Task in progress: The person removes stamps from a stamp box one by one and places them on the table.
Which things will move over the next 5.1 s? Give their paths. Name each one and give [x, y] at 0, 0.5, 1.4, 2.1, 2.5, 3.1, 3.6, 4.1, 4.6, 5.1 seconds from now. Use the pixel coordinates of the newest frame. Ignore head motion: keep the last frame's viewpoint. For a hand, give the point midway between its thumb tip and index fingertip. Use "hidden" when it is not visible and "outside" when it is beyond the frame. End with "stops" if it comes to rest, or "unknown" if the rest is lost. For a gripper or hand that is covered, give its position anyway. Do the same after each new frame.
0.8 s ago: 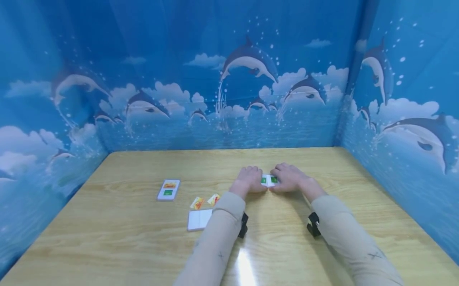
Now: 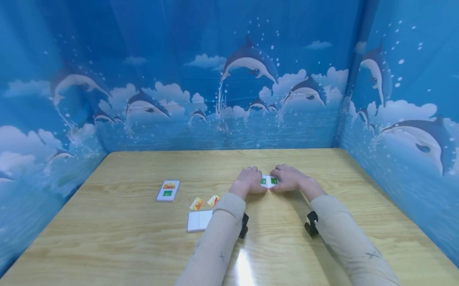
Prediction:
clear plastic box lid: [269, 181] [270, 180] [270, 178] [290, 178] [297, 182] [298, 191] stops
right hand: [270, 183] [270, 182] [272, 178] [293, 178] [300, 182] [300, 192] [292, 181] [285, 175] [281, 172] [275, 176]

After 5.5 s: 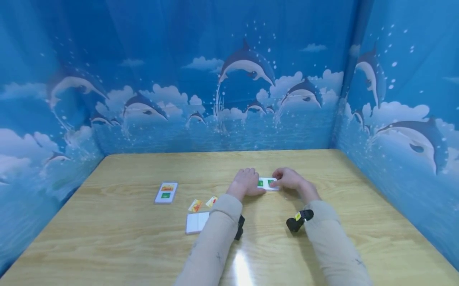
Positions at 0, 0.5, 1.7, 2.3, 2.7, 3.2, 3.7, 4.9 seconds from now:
green stamp: [272, 183] [272, 181] [279, 175] [280, 174] [279, 174] [278, 175] [276, 175] hidden
right hand: [270, 181] [271, 181] [282, 172] [283, 172] [281, 172] [281, 172] [280, 173] [263, 173]

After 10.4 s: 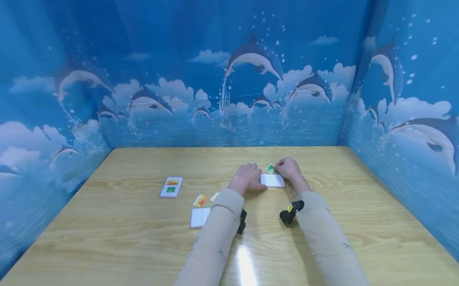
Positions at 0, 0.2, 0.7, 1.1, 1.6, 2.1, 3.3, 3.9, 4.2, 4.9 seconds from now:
clear plastic box lid: hidden hidden hidden hidden [300, 189] [300, 189] [299, 190] [300, 190] [300, 189] [292, 184]
left hand: [263, 182] [263, 181] [263, 181] [263, 181] [266, 177] [278, 177] [290, 190] [292, 190] [290, 186] [283, 180]
right hand: [276, 168] [276, 168] [277, 167] [279, 163] [287, 160] [294, 166] [306, 189] [307, 191] [305, 187] [298, 183]

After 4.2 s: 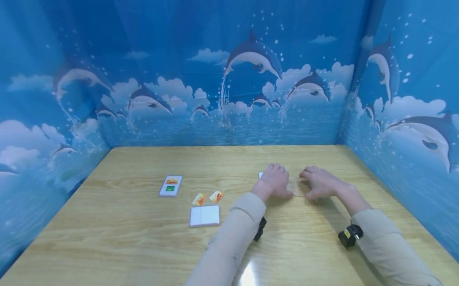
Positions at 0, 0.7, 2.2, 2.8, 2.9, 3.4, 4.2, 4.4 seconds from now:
clear plastic box lid: [298, 188] [291, 182] [272, 177] stops
white stamp box base: [262, 176] [262, 176] [262, 176] [262, 176] [262, 176] [271, 184] [274, 181] [273, 180]
left hand: [289, 185] [281, 179] [265, 177] stops
right hand: [303, 186] [297, 181] [280, 177] stops

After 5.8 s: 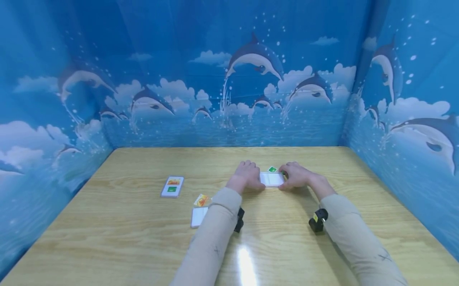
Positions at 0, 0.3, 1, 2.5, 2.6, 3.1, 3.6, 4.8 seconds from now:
left hand: [261, 181] [262, 180] [264, 180] [264, 179] [264, 179] [265, 179] [264, 179] [228, 158]
right hand: [278, 181] [277, 180] [277, 180] [276, 180] [275, 179] [275, 179] [276, 179] [253, 162]

